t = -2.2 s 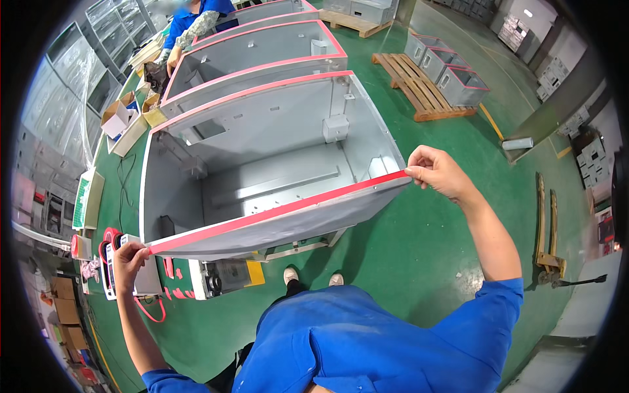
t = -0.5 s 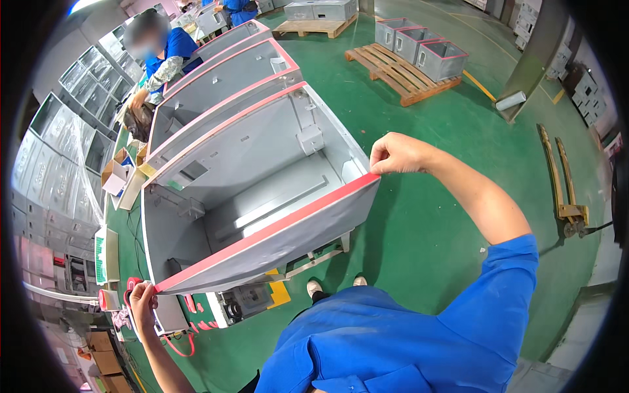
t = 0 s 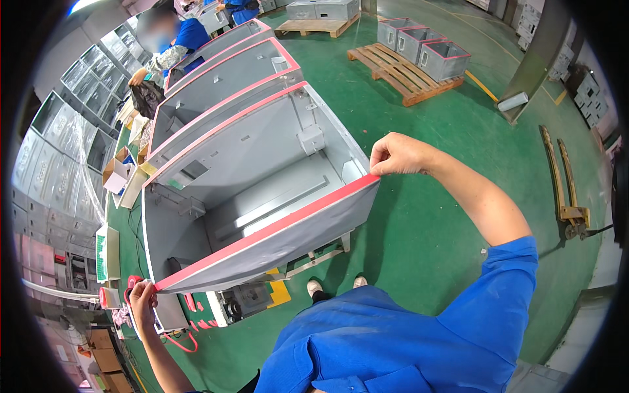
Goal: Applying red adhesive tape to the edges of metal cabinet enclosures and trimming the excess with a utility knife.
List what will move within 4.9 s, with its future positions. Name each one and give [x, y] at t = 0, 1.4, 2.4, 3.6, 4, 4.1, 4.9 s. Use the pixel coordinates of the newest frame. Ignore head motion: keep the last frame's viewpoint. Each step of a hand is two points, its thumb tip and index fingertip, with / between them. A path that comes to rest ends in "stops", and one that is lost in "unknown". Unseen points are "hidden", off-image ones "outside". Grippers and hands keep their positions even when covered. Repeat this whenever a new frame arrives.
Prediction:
long red tape strip: [270, 232] [261, 241] [253, 245] [252, 243] [265, 242] [253, 242] [243, 246]
right hand: [375, 173]/[378, 171] [380, 173]/[384, 171] [384, 165]/[384, 161] [380, 166]/[384, 163] [380, 166]/[383, 165] [380, 167]/[382, 164] [385, 163]/[386, 161]

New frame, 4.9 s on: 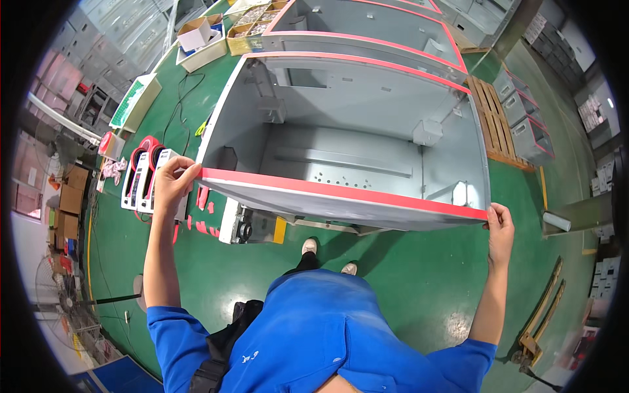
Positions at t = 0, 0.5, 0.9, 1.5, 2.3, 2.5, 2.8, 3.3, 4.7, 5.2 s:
long red tape strip: [346, 193] [334, 190] [328, 189] [325, 189] [352, 195] [351, 194] [349, 193] [340, 191] [304, 184] [307, 184]
right hand: [491, 208]/[489, 206] [477, 213]/[484, 202] [408, 219]/[416, 194] [386, 219]/[394, 193] [448, 228]/[464, 205] [444, 226]/[457, 203] [434, 226]/[449, 202] [394, 219]/[403, 191] [380, 211]/[374, 186] unknown

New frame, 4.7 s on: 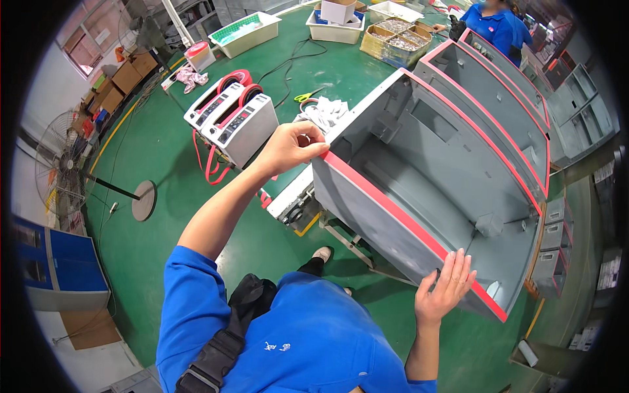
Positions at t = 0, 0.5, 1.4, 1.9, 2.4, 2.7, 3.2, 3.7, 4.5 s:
grey metal cabinet enclosure: [428, 192] [428, 192] [428, 192] [428, 192] [428, 192] [428, 192] [433, 204] [424, 219] [427, 213]
long red tape strip: [408, 221] [409, 222] [411, 224] [408, 222] [414, 224] [420, 231] [430, 245] [432, 285] [427, 278]
left hand: [326, 147]/[319, 147] [326, 148]/[321, 146] [325, 150]/[326, 139] [285, 154]/[289, 140] [303, 148]/[325, 137] [305, 149]/[325, 139] [336, 147]/[357, 150] [336, 223]/[358, 219] [234, 169]/[242, 162]

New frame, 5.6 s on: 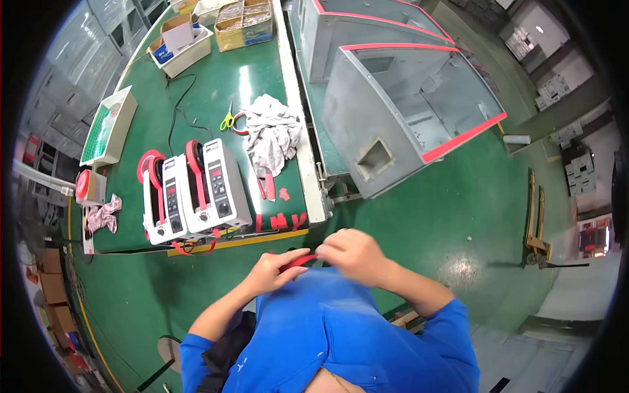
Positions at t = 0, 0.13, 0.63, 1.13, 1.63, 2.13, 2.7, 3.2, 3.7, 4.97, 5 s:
red tape strip: [300, 260] [332, 236] [375, 147] [387, 102] [387, 98] [380, 102] [380, 105] [380, 107] [380, 108] [366, 115] [365, 114]
left hand: [301, 270]/[305, 257] [306, 255]/[310, 242] [300, 108]/[297, 109] [328, 42]/[323, 44] [335, 34]/[330, 37] [336, 40]/[334, 42] [337, 44]/[335, 45] stops
right hand: [323, 257]/[323, 250] [375, 233]/[373, 226] [439, 186]/[440, 183] [442, 159]/[442, 160] [434, 158]/[433, 161] [426, 161]/[424, 166] [426, 163]/[425, 168] [425, 162]/[425, 168] [425, 163]/[425, 168] [429, 170]/[434, 166] [430, 171]/[434, 165]

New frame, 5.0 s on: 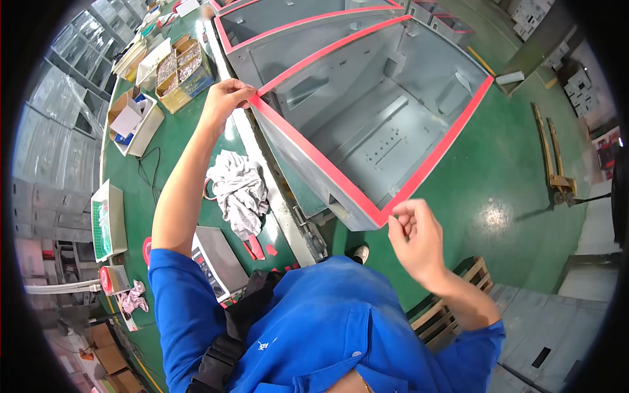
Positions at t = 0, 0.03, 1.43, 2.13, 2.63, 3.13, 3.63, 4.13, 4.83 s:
red tape strip: [314, 154] [314, 154] [307, 146] [308, 146] [308, 146] [308, 147] [309, 148] [322, 167] [322, 167]
left hand: [251, 90]/[251, 91] [251, 90]/[251, 91] [260, 95]/[260, 95] [260, 97]/[260, 96] [253, 92]/[255, 86] [261, 91]/[266, 94] [256, 92]/[262, 94] [238, 171]/[239, 161] [313, 210]/[304, 181]
right hand: [392, 221]/[397, 215] [392, 223]/[396, 215] [390, 234]/[389, 218] [389, 235]/[389, 218] [389, 235]/[390, 218] [388, 236]/[389, 221] [387, 236]/[382, 231] [421, 192]/[407, 185] [281, 119]/[266, 136]

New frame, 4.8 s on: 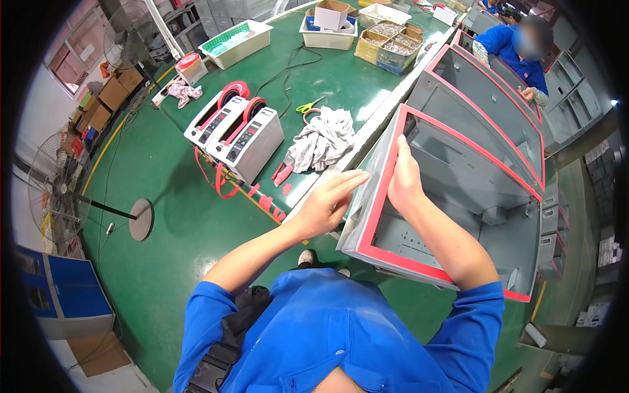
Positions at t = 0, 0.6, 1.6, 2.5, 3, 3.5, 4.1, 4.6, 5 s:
red tape strip: hidden hidden hidden [220, 172] [224, 181] [271, 250] [388, 333] [496, 318] [536, 270]
left hand: [345, 197]/[366, 176] [365, 204]/[391, 185] [378, 183]/[398, 163] [228, 197]/[224, 181] [222, 185]/[224, 187] [264, 252]/[266, 251] [373, 326]/[379, 322] [442, 320]/[443, 317] [490, 286]/[493, 282]
right hand: [403, 137]/[383, 134] [411, 141]/[397, 142] [384, 102]/[391, 86] [377, 129]/[393, 107] [358, 174]/[388, 143] [351, 202]/[363, 181] [391, 333]/[393, 326] [522, 314]/[524, 309] [551, 262]/[552, 263]

